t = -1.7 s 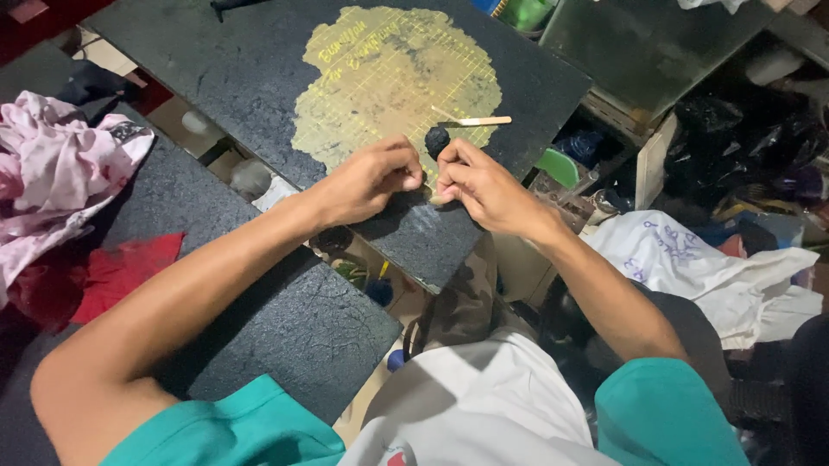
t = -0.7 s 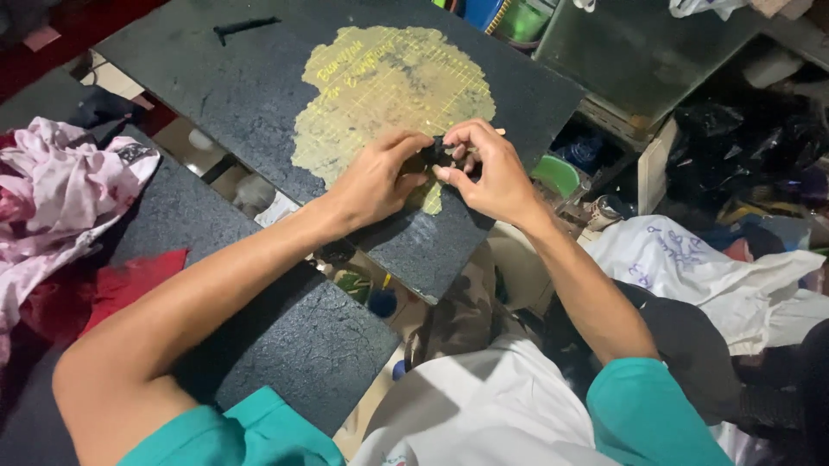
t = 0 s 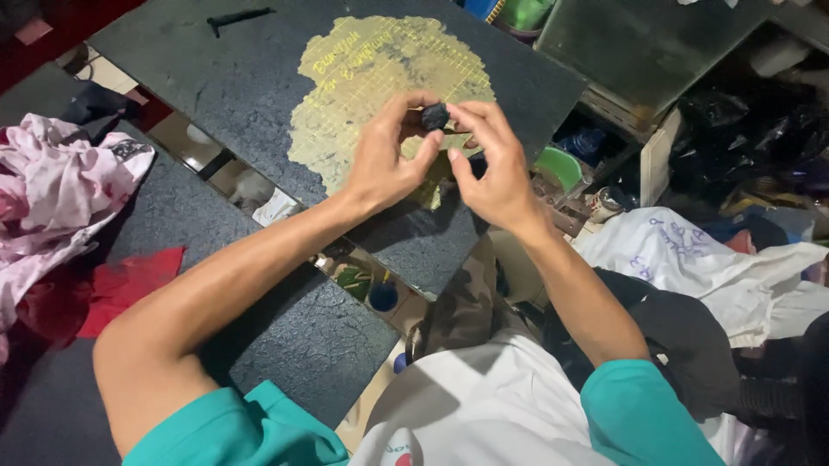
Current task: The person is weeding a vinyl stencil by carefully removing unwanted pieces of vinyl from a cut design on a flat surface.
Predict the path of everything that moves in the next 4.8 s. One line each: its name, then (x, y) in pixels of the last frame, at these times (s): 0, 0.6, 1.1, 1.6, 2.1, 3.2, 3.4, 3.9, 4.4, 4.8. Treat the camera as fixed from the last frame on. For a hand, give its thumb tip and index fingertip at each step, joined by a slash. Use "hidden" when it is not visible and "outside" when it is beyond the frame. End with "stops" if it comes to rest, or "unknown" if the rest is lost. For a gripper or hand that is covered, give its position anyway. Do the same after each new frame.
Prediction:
black ball of peeled scraps: (435, 116) (434, 125) (411, 106) (419, 108) (418, 117) (403, 115) (396, 80) (369, 87) (371, 102) (365, 99)
left hand: (441, 134)/(438, 97) (458, 133)/(455, 108) (405, 90)/(411, 94) (421, 112)/(419, 99) (413, 108)/(430, 105) (387, 94)/(395, 119) (393, 79)/(392, 74) (383, 97)/(375, 82) (370, 93)/(360, 101) (368, 90)/(355, 95)
right hand: (453, 147)/(443, 106) (449, 176)/(447, 130) (443, 148)/(443, 126) (454, 102)/(454, 114) (440, 124)/(429, 97) (471, 404)/(466, 402) (569, 416)/(570, 395) (623, 349)/(568, 355) (615, 405)/(566, 396) (438, 418)/(400, 427)

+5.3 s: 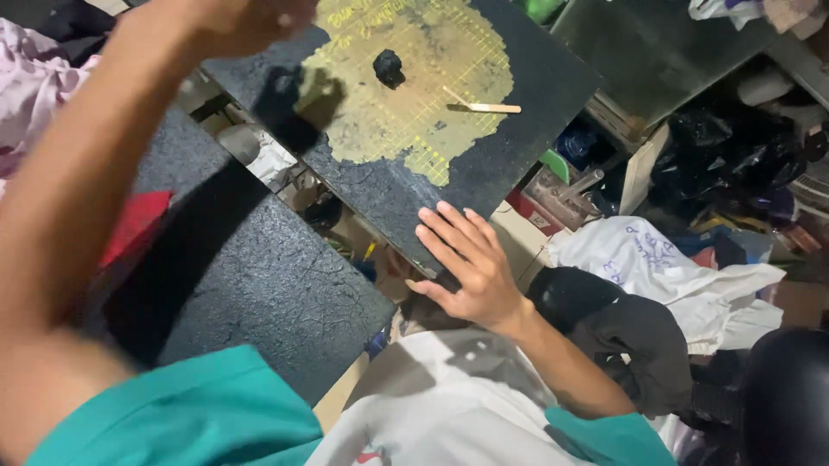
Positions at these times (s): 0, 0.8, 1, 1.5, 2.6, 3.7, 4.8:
right hand: (411, 283)/(419, 228) (434, 283)/(442, 176) (436, 278)/(446, 195) (386, 256)/(380, 163) (348, 220)/(342, 148) (408, 263)/(402, 202) (344, 217)/(359, 200)

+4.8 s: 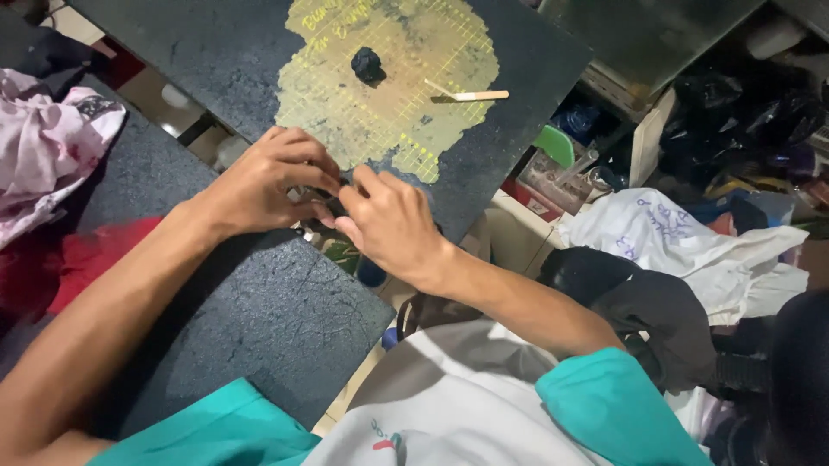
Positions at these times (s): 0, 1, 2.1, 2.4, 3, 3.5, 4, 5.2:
left hand: (335, 223)/(338, 193) (354, 218)/(348, 216) (353, 207)/(351, 193) (353, 208)/(353, 194) stops
right hand: (338, 222)/(350, 203) (458, 158)/(446, 156) (437, 148)/(445, 151) (446, 143)/(447, 149) (439, 145)/(439, 157) (443, 143)/(441, 139) (440, 151)/(442, 154) (441, 151)/(441, 149)

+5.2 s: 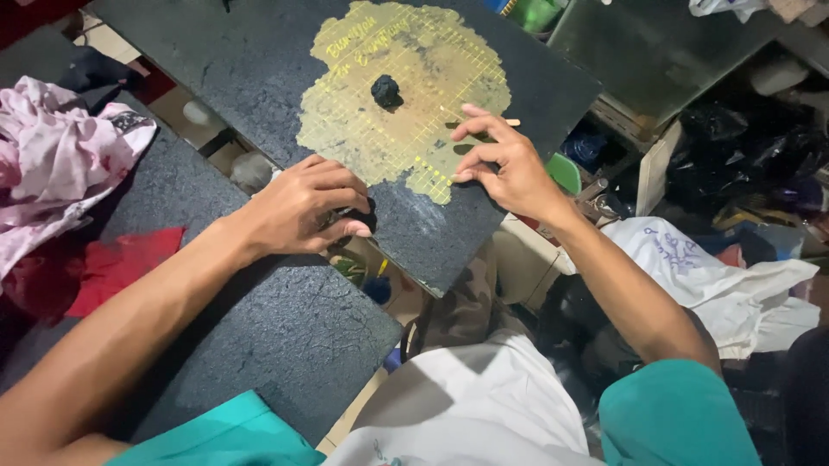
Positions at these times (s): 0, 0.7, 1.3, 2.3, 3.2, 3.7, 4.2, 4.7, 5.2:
left hand: (367, 230)/(365, 215) (368, 229)/(365, 215) (371, 228)/(368, 213) (457, 182)/(454, 178) (457, 180)/(447, 177) (451, 185)/(445, 180) (443, 183)/(446, 180) (431, 166)/(451, 158) (425, 181)/(444, 177)
right hand: (455, 173)/(455, 172) (458, 177)/(456, 173) (480, 160)/(474, 156) (480, 173)/(468, 165) (475, 186)/(463, 175) (468, 168)/(465, 178) (467, 184)/(458, 176) (456, 179)/(458, 180) (459, 180)/(465, 182)

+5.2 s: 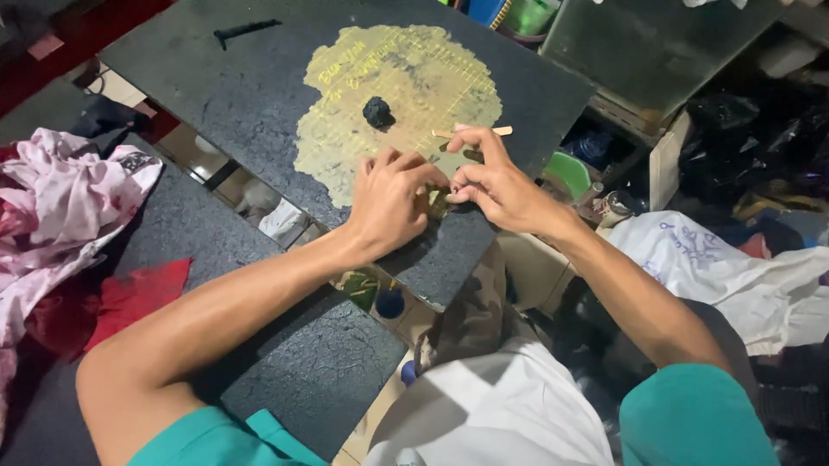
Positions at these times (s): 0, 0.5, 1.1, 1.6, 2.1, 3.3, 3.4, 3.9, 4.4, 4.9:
black ball of peeled scraps: (377, 111) (377, 111) (377, 111) (377, 111) (377, 111) (377, 113) (376, 113) (424, 118) (435, 136) (436, 139)
left hand: (419, 197)/(437, 192) (449, 203)/(445, 203) (450, 195)/(441, 195) (426, 161)/(426, 167) (428, 186)/(432, 188) (393, 133)/(359, 89) (389, 124)/(366, 95) (417, 122)/(426, 101) (422, 128)/(444, 102) (440, 147)/(452, 108)
right hand: (452, 193)/(458, 195) (477, 186)/(470, 177) (467, 195)/(456, 187) (449, 197)/(447, 195) (455, 191)/(462, 196) (480, 162)/(480, 178) (497, 151)/(486, 163) (492, 122)/(462, 132) (450, 165)/(442, 131) (463, 165)/(443, 140)

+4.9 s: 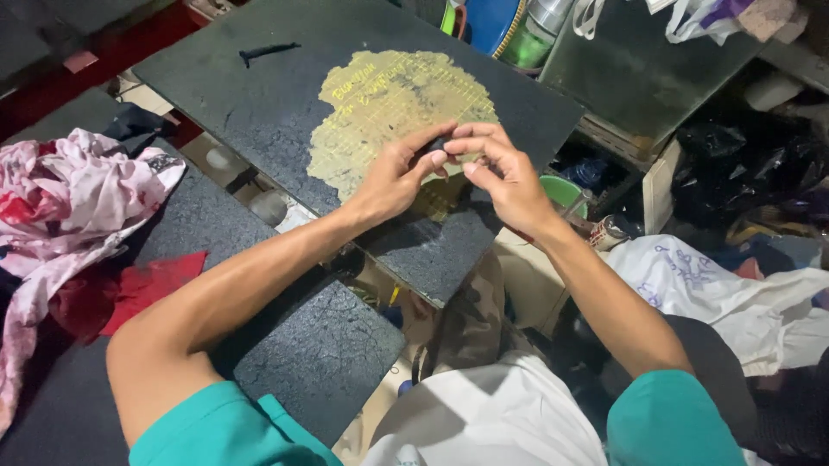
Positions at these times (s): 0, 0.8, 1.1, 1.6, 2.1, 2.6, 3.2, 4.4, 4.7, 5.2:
black ball of peeled scraps: (440, 145) (427, 132) (403, 122) (420, 141) stops
left hand: (444, 153)/(455, 119) (430, 133)/(441, 118) (408, 117)/(413, 111) (427, 145)/(425, 125) (435, 151)/(441, 120) (458, 202)/(449, 201) (461, 196)/(454, 198) (449, 175)/(454, 169) (469, 179)/(475, 178) (472, 179)/(476, 174)
right hand: (464, 170)/(447, 146) (520, 142)/(516, 116) (524, 146)/(511, 139) (475, 164)/(488, 170) (479, 155)/(491, 167) (481, 162)/(493, 165) (480, 162)/(485, 166) (479, 170)/(484, 167) (484, 162)/(486, 164) (526, 155)/(513, 156)

